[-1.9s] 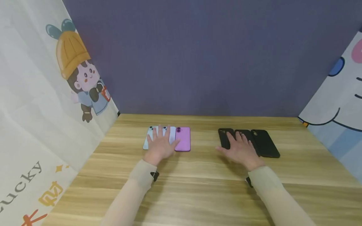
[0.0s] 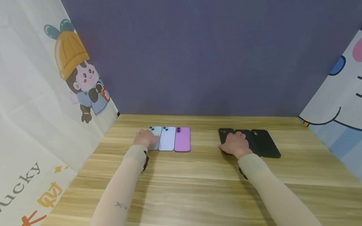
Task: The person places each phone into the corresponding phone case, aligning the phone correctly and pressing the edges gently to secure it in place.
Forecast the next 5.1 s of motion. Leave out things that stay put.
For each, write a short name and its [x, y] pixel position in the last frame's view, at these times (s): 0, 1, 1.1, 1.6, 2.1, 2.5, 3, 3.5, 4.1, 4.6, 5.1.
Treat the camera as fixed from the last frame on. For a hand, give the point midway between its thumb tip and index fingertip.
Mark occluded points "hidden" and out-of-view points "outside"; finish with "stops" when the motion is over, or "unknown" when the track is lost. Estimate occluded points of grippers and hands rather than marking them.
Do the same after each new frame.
pale mint-blue phone: [153, 137] [154, 138] [154, 138] [154, 138] [153, 137] [151, 136] [151, 133] [165, 132] [172, 137] [182, 136] [187, 135]
black phone case: [227, 140] [227, 141] [227, 141] [227, 141] [226, 141] [226, 143] [226, 141] [225, 137] [222, 136] [220, 134] [216, 131]
left hand: [154, 137] [155, 137] [155, 137] [155, 136] [149, 138] [147, 137] [146, 134] [159, 134] [170, 137] [180, 137] [186, 138]
right hand: [227, 143] [226, 144] [227, 144] [227, 144] [226, 145] [227, 145] [226, 144] [225, 143] [224, 138] [220, 137] [216, 134]

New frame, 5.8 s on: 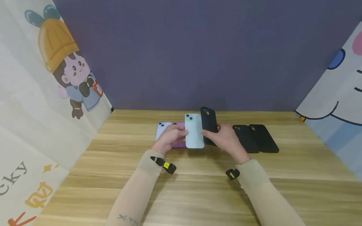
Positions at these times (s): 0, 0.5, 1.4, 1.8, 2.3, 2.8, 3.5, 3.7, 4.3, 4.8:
pale mint-blue phone: [194, 131] [196, 132] [197, 136] [197, 136] [197, 133] [198, 132] [201, 131] [202, 135] [206, 146] [207, 150]
black phone case: [210, 126] [207, 127] [203, 129] [203, 130] [201, 129] [202, 129] [201, 130] [202, 134] [206, 146] [207, 150]
left hand: [190, 132] [193, 133] [196, 134] [196, 133] [194, 131] [195, 130] [195, 130] [198, 132] [205, 142] [205, 145]
right hand: [208, 131] [207, 130] [204, 132] [203, 133] [206, 129] [210, 129] [209, 130] [212, 128] [215, 126] [212, 129]

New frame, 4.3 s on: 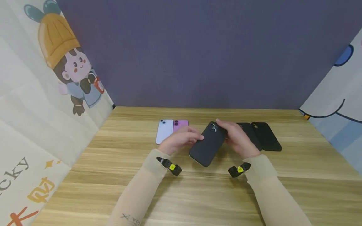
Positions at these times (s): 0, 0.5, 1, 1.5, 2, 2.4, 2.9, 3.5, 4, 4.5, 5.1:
black phone case: [208, 144] [208, 148] [210, 145] [212, 139] [203, 129] [205, 129] [206, 130] [204, 129] [203, 124] [209, 122] [208, 120]
left hand: [206, 140] [207, 143] [207, 140] [197, 142] [189, 122] [188, 124] [190, 124] [189, 122] [188, 117] [195, 126] [193, 126]
right hand: [216, 124] [214, 127] [216, 124] [223, 122] [219, 121] [222, 121] [222, 120] [222, 121] [218, 123] [225, 118] [224, 118]

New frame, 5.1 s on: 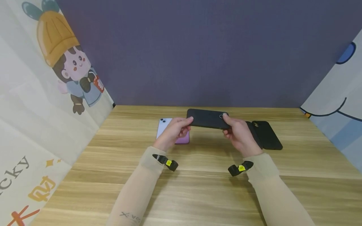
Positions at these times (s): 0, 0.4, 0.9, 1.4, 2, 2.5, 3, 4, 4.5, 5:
black phone case: [208, 119] [209, 119] [206, 124] [207, 129] [205, 135] [206, 137] [195, 134] [175, 131] [166, 128] [158, 126]
left hand: [193, 125] [193, 127] [199, 117] [210, 130] [208, 136] [209, 139] [199, 135] [178, 128] [169, 124] [161, 123]
right hand: [224, 117] [225, 117] [221, 120] [219, 123] [214, 128] [214, 128] [218, 130] [238, 132] [246, 134] [248, 135]

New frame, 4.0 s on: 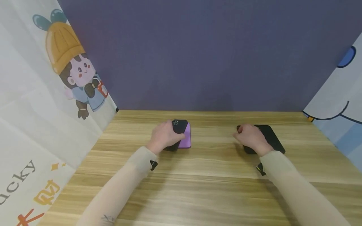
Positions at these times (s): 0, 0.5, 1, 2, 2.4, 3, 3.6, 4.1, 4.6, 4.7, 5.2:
black phone case: [176, 134] [168, 132] [160, 130] [150, 133] [151, 133] [152, 133] [147, 130] stops
left hand: [179, 131] [170, 128] [162, 126] [155, 133] [152, 132] [153, 131] [165, 132] [169, 133] stops
right hand: [239, 135] [247, 138] stops

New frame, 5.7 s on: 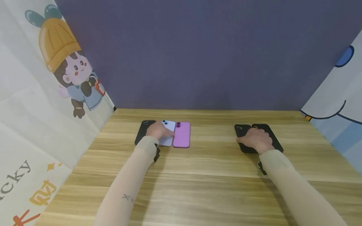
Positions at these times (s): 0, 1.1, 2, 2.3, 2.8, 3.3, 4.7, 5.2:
pale lavender phone: [167, 133] [165, 134] [167, 129] [171, 128] [178, 131] [185, 133] [196, 136] [197, 137]
black phone case: [247, 139] [247, 140] [240, 137] [236, 137] [228, 139] [220, 137] [211, 134] [210, 134]
left hand: [169, 132] [160, 131] [163, 128] [167, 128] [174, 131] [181, 132] [191, 137] [194, 138]
right hand: [247, 139] [246, 142] [240, 138] [235, 139] [228, 145] [221, 142] [213, 138] [211, 139]

